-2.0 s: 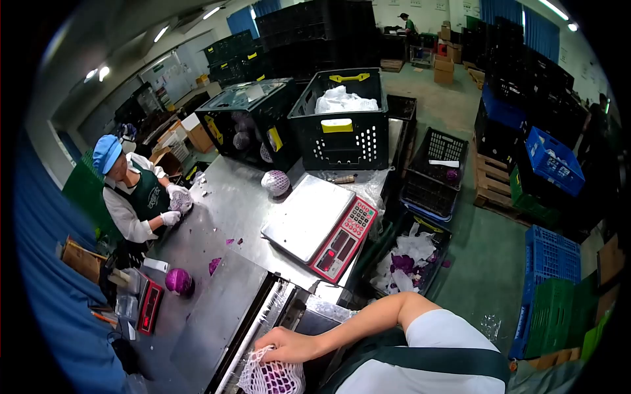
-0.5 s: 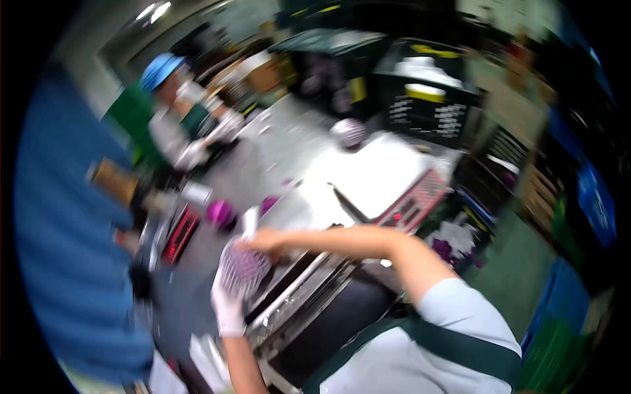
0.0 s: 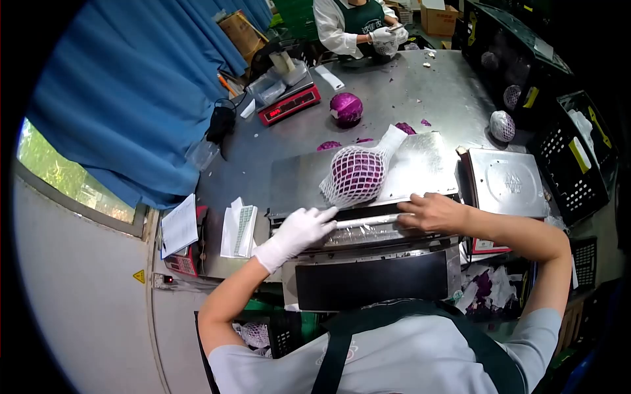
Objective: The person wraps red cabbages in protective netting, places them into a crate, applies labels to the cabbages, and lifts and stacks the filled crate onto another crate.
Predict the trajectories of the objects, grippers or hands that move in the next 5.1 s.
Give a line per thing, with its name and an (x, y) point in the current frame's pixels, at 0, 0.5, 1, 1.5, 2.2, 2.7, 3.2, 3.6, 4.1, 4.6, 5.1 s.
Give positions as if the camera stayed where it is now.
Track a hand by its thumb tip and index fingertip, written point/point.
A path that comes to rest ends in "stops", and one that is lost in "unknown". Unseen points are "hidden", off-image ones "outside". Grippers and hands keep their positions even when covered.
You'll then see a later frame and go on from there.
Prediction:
red cabbage in white foam net: (357, 174) (357, 174) (358, 163) (379, 284) (380, 292) (400, 290) (346, 374) (323, 372) (260, 377) (267, 384) hidden
clear plastic wrap: (367, 226) (383, 258) (373, 187) (379, 254) (380, 284) (402, 288) (353, 363) (334, 364) (272, 370) (273, 381) hidden
left hand: (327, 228)/(333, 218) (279, 265)/(284, 265) (354, 198)/(341, 149) (358, 280)/(363, 285) (332, 287)/(331, 289) (379, 267)/(384, 264) (361, 328)/(377, 335) (301, 333)/(312, 328) (258, 374)/(257, 349) (277, 385)/(261, 382) (264, 324)/(259, 318)
right hand: (416, 222)/(407, 212) (466, 271)/(462, 273) (374, 185)/(369, 136) (392, 264)/(392, 266) (435, 270)/(448, 285) (412, 278)/(415, 271) (284, 310)/(302, 304) (297, 364)/(305, 371) (261, 344)/(263, 342) (295, 338)/(295, 336) (357, 283)/(357, 277)

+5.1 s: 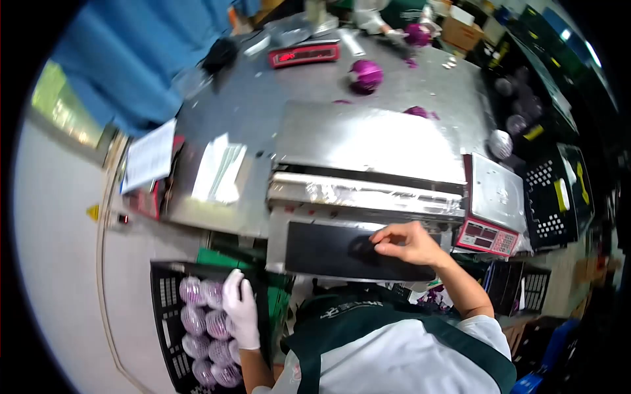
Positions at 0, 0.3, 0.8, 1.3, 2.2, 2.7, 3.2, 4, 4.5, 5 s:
red cabbage: (417, 112) (417, 112) (416, 116) (452, 107) (503, 194) stops
white foam net sleeve: hidden hidden hidden hidden hidden hidden hidden hidden (251, 150) (217, 118)
left hand: (246, 285)/(240, 277) (342, 249)/(345, 242) (343, 247)/(343, 240) (343, 247)/(342, 242) (315, 243)/(314, 240) (239, 194)/(228, 192) (229, 194)/(219, 193) (234, 192)/(236, 191) (246, 185)/(240, 190) (218, 183)/(221, 178)
right hand: (378, 248)/(375, 241) (455, 142)/(455, 136) (418, 109)/(420, 111) (468, 99)/(454, 104) (515, 182)/(521, 181) (515, 192)/(525, 186) (511, 216)/(520, 206) (486, 238)/(488, 229) (485, 250)/(487, 242) (457, 243)/(458, 220)

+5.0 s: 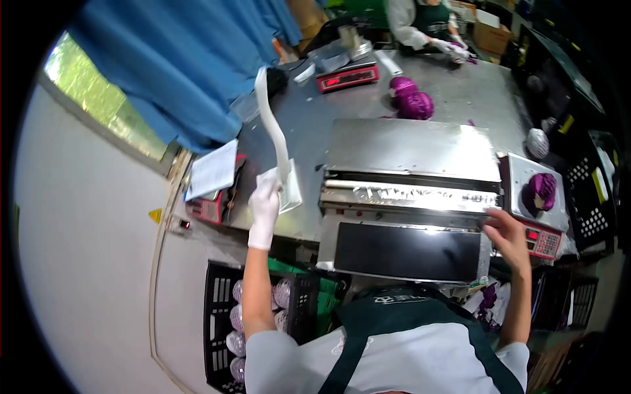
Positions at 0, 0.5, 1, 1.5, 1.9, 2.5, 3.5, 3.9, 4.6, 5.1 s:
red cabbage: (541, 191) (541, 191) (541, 191) (541, 191) (541, 191) (542, 196) (399, 175) (414, 141) stops
white foam net sleeve: (275, 133) (424, 233) (471, 277) (518, 260) (558, 220) (535, 219) (391, 175) (406, 140) (416, 140) (415, 139)
clear plastic wrap: hidden hidden hidden hidden hidden hidden hidden hidden (424, 201) (423, 144)
left hand: (277, 186)/(279, 182) (352, 209)/(362, 194) (495, 232)/(498, 214) (524, 223)/(524, 222) (552, 211)/(550, 204) (529, 182)/(528, 180) (358, 164)/(381, 151) (391, 133)/(391, 127) (376, 197)/(375, 199) (399, 161)/(392, 119)
right hand: (487, 231)/(488, 210) (469, 261)/(465, 245) (525, 230)/(517, 221) (546, 230)/(536, 221) (572, 211)/(575, 208) (566, 215)/(555, 200) (429, 148)/(427, 149) (429, 119)/(433, 122) (468, 212)/(467, 209) (436, 139)/(435, 103)

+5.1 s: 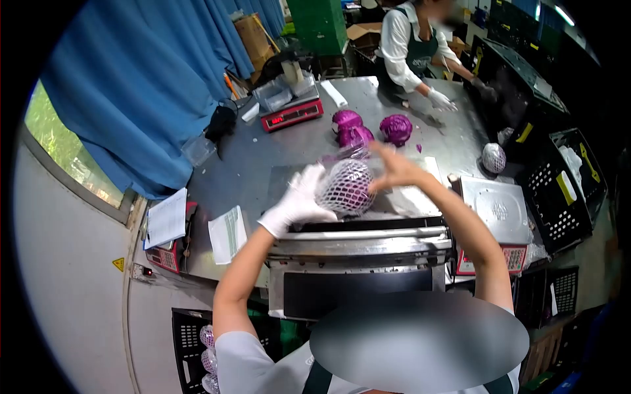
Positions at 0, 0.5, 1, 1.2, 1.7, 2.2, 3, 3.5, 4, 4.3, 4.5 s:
red cabbage: (349, 187) (365, 254) (363, 303) (365, 308) (386, 324) (323, 377) (228, 383) outside outside outside outside
white foam net sleeve: (349, 187) (365, 254) (363, 303) (365, 308) (386, 324) (323, 377) (228, 383) outside outside outside outside
clear plastic wrap: (357, 192) (363, 243) (363, 285) (364, 296) (385, 324) (320, 378) (227, 383) outside outside hidden hidden
strip of product labels: hidden hidden hidden hidden hidden hidden hidden (319, 365) (383, 345) (418, 317) (414, 325)
left hand: (333, 212)/(324, 168) (351, 264)/(347, 252) (337, 308)/(338, 310) (323, 299)/(315, 294) (366, 292)/(375, 290) (327, 341)/(340, 340) (214, 393)/(218, 380) outside outside outside outside
right hand: (370, 185)/(369, 144) (376, 244)/(376, 235) (412, 315)/(405, 315) (419, 297)/(422, 307) (394, 284)/(400, 294) (271, 391)/(266, 384) (216, 363)/(229, 364) (314, 358)/(320, 359) (392, 343)/(395, 342) (432, 320)/(436, 312) (431, 321)/(433, 313)

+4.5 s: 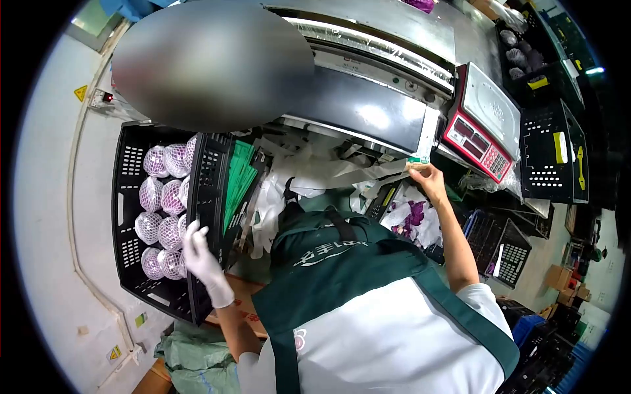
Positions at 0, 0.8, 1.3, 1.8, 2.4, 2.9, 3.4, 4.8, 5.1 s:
strip of product labels: (389, 171) (273, 246) (203, 301) (176, 348) (180, 326) (181, 316) (198, 342) (180, 330) (173, 326)
green and white label: hidden hidden (179, 218) (186, 270) stops
green and white label: hidden hidden hidden (171, 345) (176, 321) (178, 312) (163, 278) (163, 272) (163, 272)
green and white label: hidden hidden hidden hidden hidden hidden (189, 339) (181, 326) (175, 323)
left hand: (196, 235)/(195, 226) (257, 247)/(258, 240) (209, 318)/(208, 311) (179, 351)/(179, 349) (185, 330)/(183, 327) (189, 320)/(190, 320) (205, 346)/(204, 344) (178, 330)/(181, 330) (175, 330)/(175, 328)
right hand: (411, 172)/(413, 166) (288, 259)/(287, 235) (173, 221)/(178, 208) (181, 273)/(171, 257) (166, 301)/(162, 294) (161, 304)/(164, 301) (161, 285)/(146, 279) (167, 324)/(168, 321) (171, 323)/(169, 318)

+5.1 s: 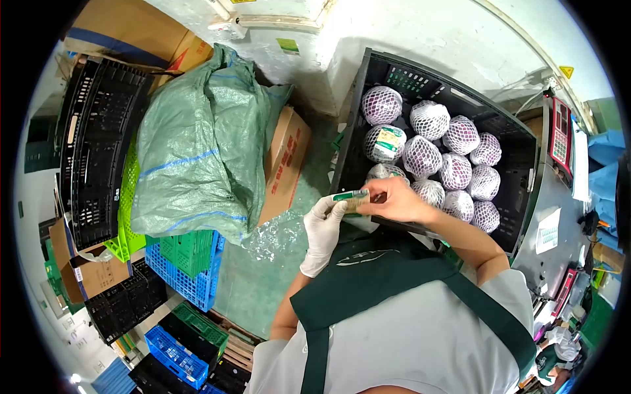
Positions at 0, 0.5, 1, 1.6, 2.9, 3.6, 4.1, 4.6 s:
strip of product labels: (351, 202) (356, 206) (363, 198) (235, 213) (376, 204) (422, 211) (430, 205) (431, 212)
green and white label: (351, 198) (356, 195) (378, 100) (373, 100) (384, 102) stops
green and white label: hidden hidden (366, 181) (228, 208) (438, 116) stops
green and white label: hidden hidden hidden hidden (391, 190) (443, 206) (475, 127) (469, 133)
left hand: (344, 203)/(342, 196) (351, 196)/(348, 184) (359, 212)/(357, 200) (249, 224)/(243, 216) (378, 220)/(377, 212) (419, 205)/(414, 185) (429, 220)/(424, 205) (428, 230)/(425, 214)
right hand: (362, 208)/(364, 197) (361, 198)/(363, 190) (383, 96)/(392, 100) (367, 111)/(370, 88) (431, 111)/(444, 98) (429, 218)/(436, 218) (476, 126)/(483, 132) (457, 138)/(465, 122)

